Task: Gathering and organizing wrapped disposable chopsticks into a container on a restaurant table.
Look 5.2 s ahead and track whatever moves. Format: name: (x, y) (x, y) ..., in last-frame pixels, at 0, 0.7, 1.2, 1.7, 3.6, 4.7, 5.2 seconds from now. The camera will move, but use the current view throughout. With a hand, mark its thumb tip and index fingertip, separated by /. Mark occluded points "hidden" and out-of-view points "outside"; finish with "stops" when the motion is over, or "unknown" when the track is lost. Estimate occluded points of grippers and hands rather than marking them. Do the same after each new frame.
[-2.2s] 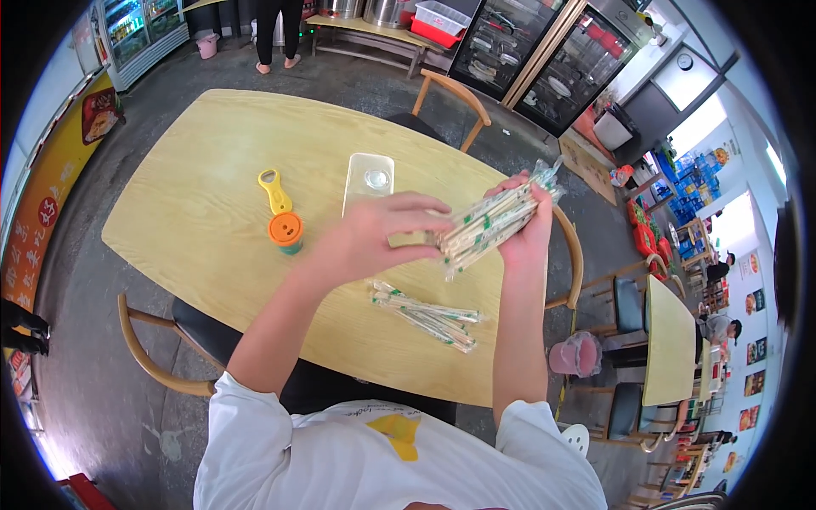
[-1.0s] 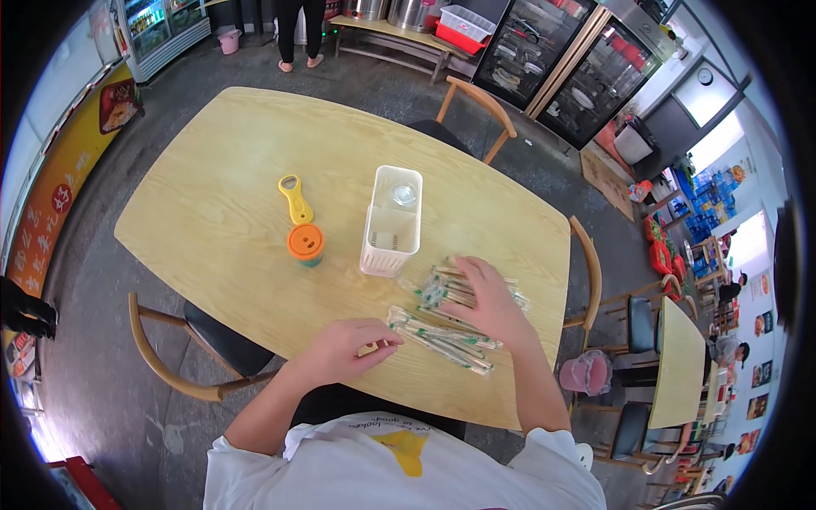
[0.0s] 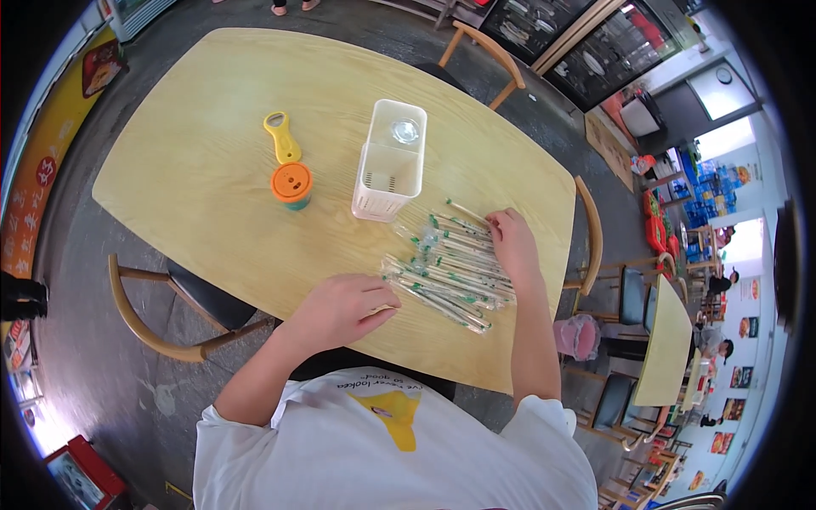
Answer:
wrapped chopstick pair: (472, 214) (458, 145) (375, 138) (413, 189) hidden (366, 128) (369, 135)
wrapped chopstick pair: hidden hidden hidden hidden (415, 186) (371, 125) (373, 127)
left hand: (391, 314)/(392, 305) (404, 167)/(408, 147) (389, 151)/(383, 140) (337, 222)/(340, 207) (387, 192)/(390, 179) (369, 143)/(356, 116) (419, 256)/(425, 247)
right hand: (492, 226)/(491, 219) (457, 156)/(467, 135) (391, 135)/(401, 122) (466, 214)/(468, 188) (430, 182)/(444, 139) (431, 151)/(425, 132) (485, 231)/(484, 220)

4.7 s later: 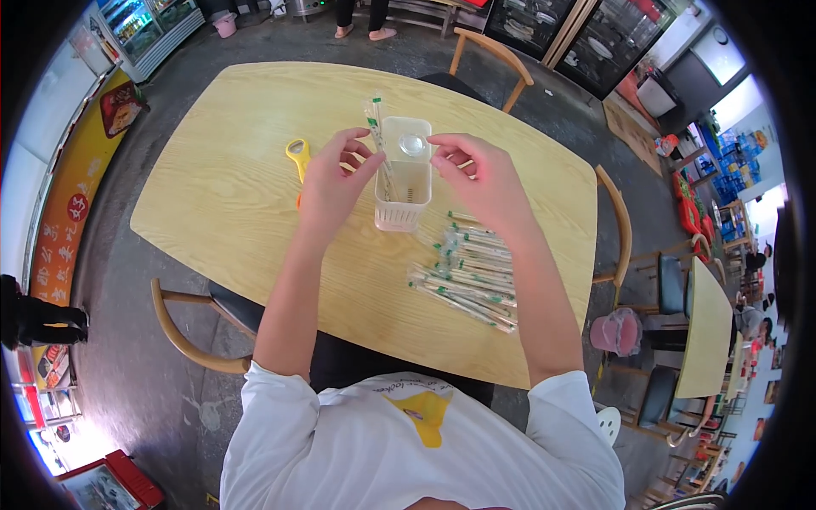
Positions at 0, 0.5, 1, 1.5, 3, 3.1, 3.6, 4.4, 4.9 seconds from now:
wrapped chopstick pair: (474, 219) (484, 222) (489, 233) (511, 216) (393, 148) (393, 148) hidden hidden hidden
wrapped chopstick pair: hidden hidden hidden hidden hidden hidden (475, 244) (457, 258) (403, 219)
left hand: (384, 160)/(370, 136) (441, 261)/(445, 251) (466, 239)/(468, 232) (498, 235)/(504, 215) (476, 413)/(513, 422) (473, 337)/(497, 325) (444, 256)/(451, 241) (447, 265)/(456, 249) (395, 223)/(390, 206)
right hand: (439, 161)/(433, 143) (509, 233)/(506, 222) (504, 233)/(503, 230) (520, 211)/(517, 199) (480, 188)/(484, 176) (510, 210)/(512, 199) (480, 252)/(482, 244) (468, 274)/(467, 262) (450, 230)/(446, 213)

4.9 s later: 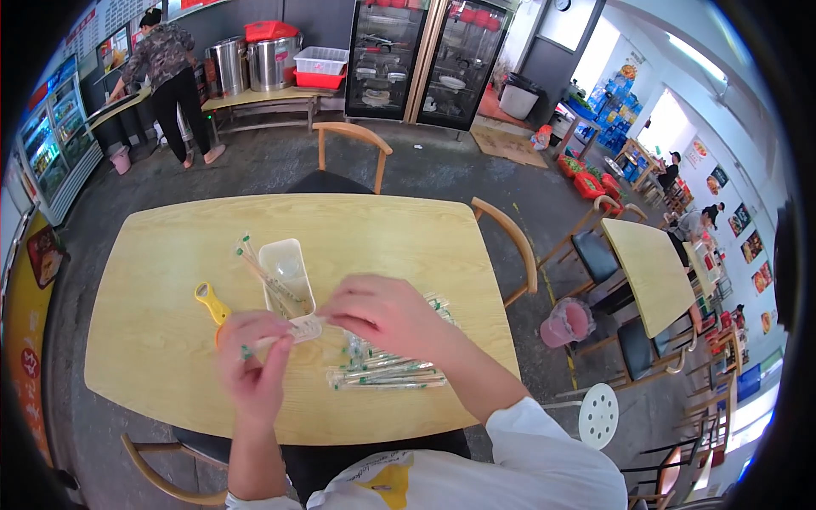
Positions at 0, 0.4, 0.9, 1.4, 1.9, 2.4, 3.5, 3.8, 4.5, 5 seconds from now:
wrapped chopstick pair: (287, 333) (244, 249) (263, 277) (265, 275) hidden hidden hidden hidden hidden hidden
wrapped chopstick pair: hidden hidden hidden (381, 317) (382, 327) (325, 346) (283, 271) (266, 275) stops
wrapped chopstick pair: hidden hidden hidden hidden hidden hidden hidden (386, 316) (382, 334) (396, 283)
left hand: (290, 335)/(279, 324) (250, 258)/(235, 235) (269, 268)/(257, 237) (303, 344)/(295, 323) (373, 345)/(370, 328) (355, 338)/(352, 318) (289, 290)/(290, 277) (305, 340)/(305, 330) (355, 360)/(354, 350) (335, 319)/(329, 288)
right hand: (339, 324)/(330, 311) (275, 270)/(267, 255) (296, 296)/(291, 286) (409, 311)/(404, 302) (416, 322)/(413, 312) (362, 316)/(350, 307) (319, 276)/(315, 263) (398, 313)/(392, 302) (405, 319)/(404, 313) (368, 296)/(373, 272)

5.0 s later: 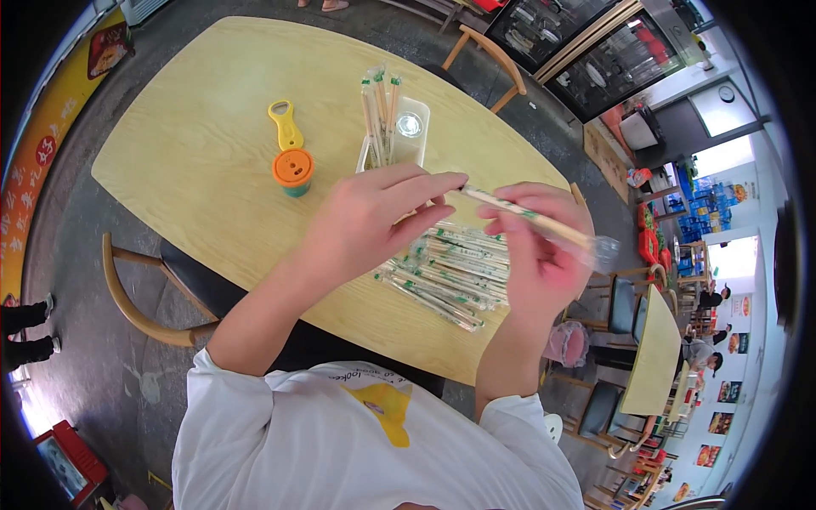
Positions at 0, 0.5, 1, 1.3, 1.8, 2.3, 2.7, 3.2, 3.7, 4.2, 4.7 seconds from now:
wrapped chopstick pair: (525, 215) (430, 144) (415, 142) (416, 185) (416, 185) hidden hidden hidden hidden hidden hidden
wrapped chopstick pair: hidden hidden hidden hidden (455, 236) (549, 224) (433, 129) (389, 145) (380, 136) stops
left hand: (436, 211)/(456, 176) (412, 165)/(416, 150) (388, 215)/(397, 202) (404, 259)/(413, 246) (424, 259)/(434, 241) (445, 223)/(470, 195) (399, 159)/(401, 144) (382, 167)/(378, 141) (388, 243)/(393, 231) (423, 249)/(426, 241) (440, 250)/(436, 237)
right hand: (500, 210)/(523, 191) (432, 144)/(435, 126) (419, 145)/(432, 131) (469, 220)/(469, 209) (479, 247)/(483, 240) (511, 213)/(534, 188) (421, 147)/(429, 133) (390, 162)/(394, 156) (472, 217)/(472, 207) (460, 253)/(461, 247) (460, 259)/(463, 253)

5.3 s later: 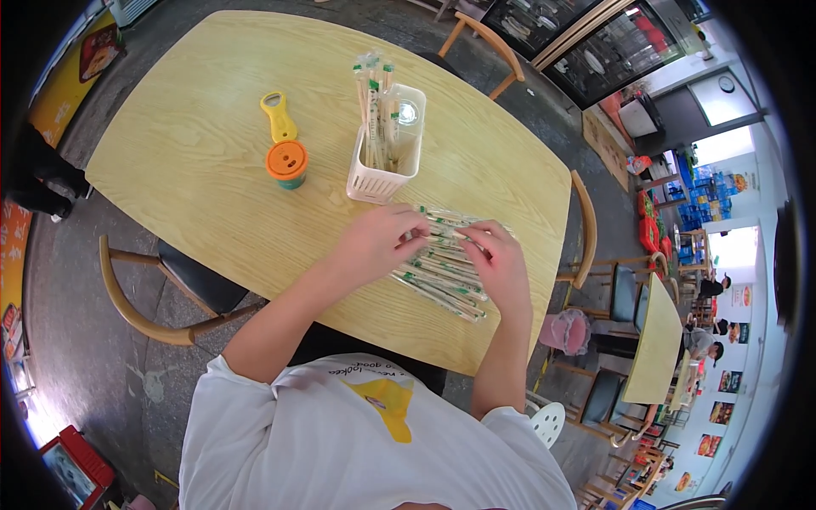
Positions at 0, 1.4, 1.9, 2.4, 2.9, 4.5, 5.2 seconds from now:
wrapped chopstick pair: (444, 232) (437, 157) stops
wrapped chopstick pair: hidden hidden (437, 247) (443, 227) (456, 163) (426, 111) (426, 111)
wrapped chopstick pair: hidden hidden hidden hidden hidden (453, 242) (462, 124)
left hand: (425, 245)/(422, 236) (376, 222)/(368, 213) (412, 254)/(412, 244) (433, 238)/(438, 218) (443, 152)/(463, 130) (426, 259)/(429, 242) (415, 141)/(417, 129)
right hand: (465, 244)/(463, 231) (443, 174)/(450, 161) (458, 258)/(456, 246) (480, 232)/(482, 220) (437, 146)/(440, 124) (477, 250)/(482, 242) (442, 137)/(446, 83)

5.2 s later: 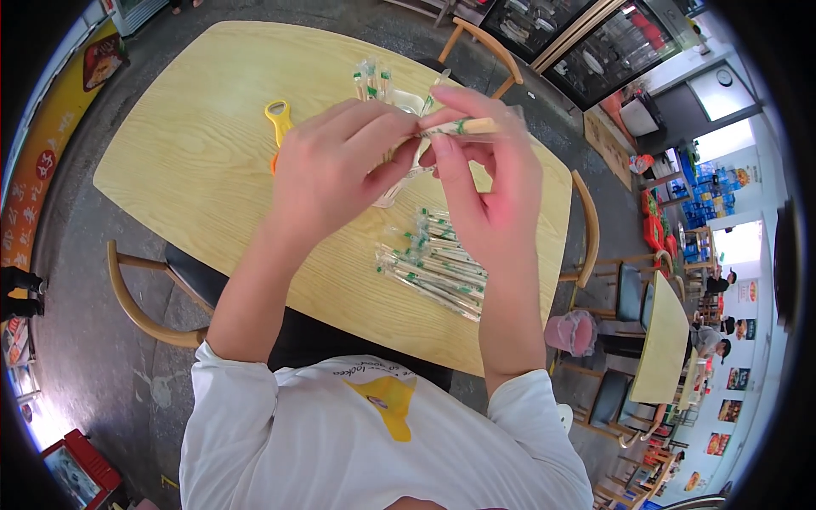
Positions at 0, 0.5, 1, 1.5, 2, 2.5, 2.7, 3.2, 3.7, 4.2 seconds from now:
wrapped chopstick pair: (456, 127) (396, 140) (445, 166) (445, 166) (445, 166) (445, 166) (445, 166) (445, 166) hidden hidden
wrapped chopstick pair: hidden hidden hidden (439, 250) (440, 251) (430, 250) (430, 254) (478, 268) (413, 146) (419, 156)
left hand: (412, 144)/(412, 133) (373, 160)/(374, 149) (382, 231)/(390, 223) (422, 270)/(425, 255) (426, 262)/(428, 246) (419, 256)/(417, 246) (419, 260)/(415, 249) (448, 265)/(456, 244) (390, 163)/(391, 153) (386, 213)/(384, 205)
right hand: (436, 140)/(436, 89) (402, 135)/(411, 102) (492, 193)/(507, 168) (451, 263)/(454, 255) (455, 257)/(459, 252) (440, 264)/(444, 254) (442, 264)/(445, 257) (474, 261)/(482, 253) (428, 147)/(437, 111) (452, 179)/(465, 141)

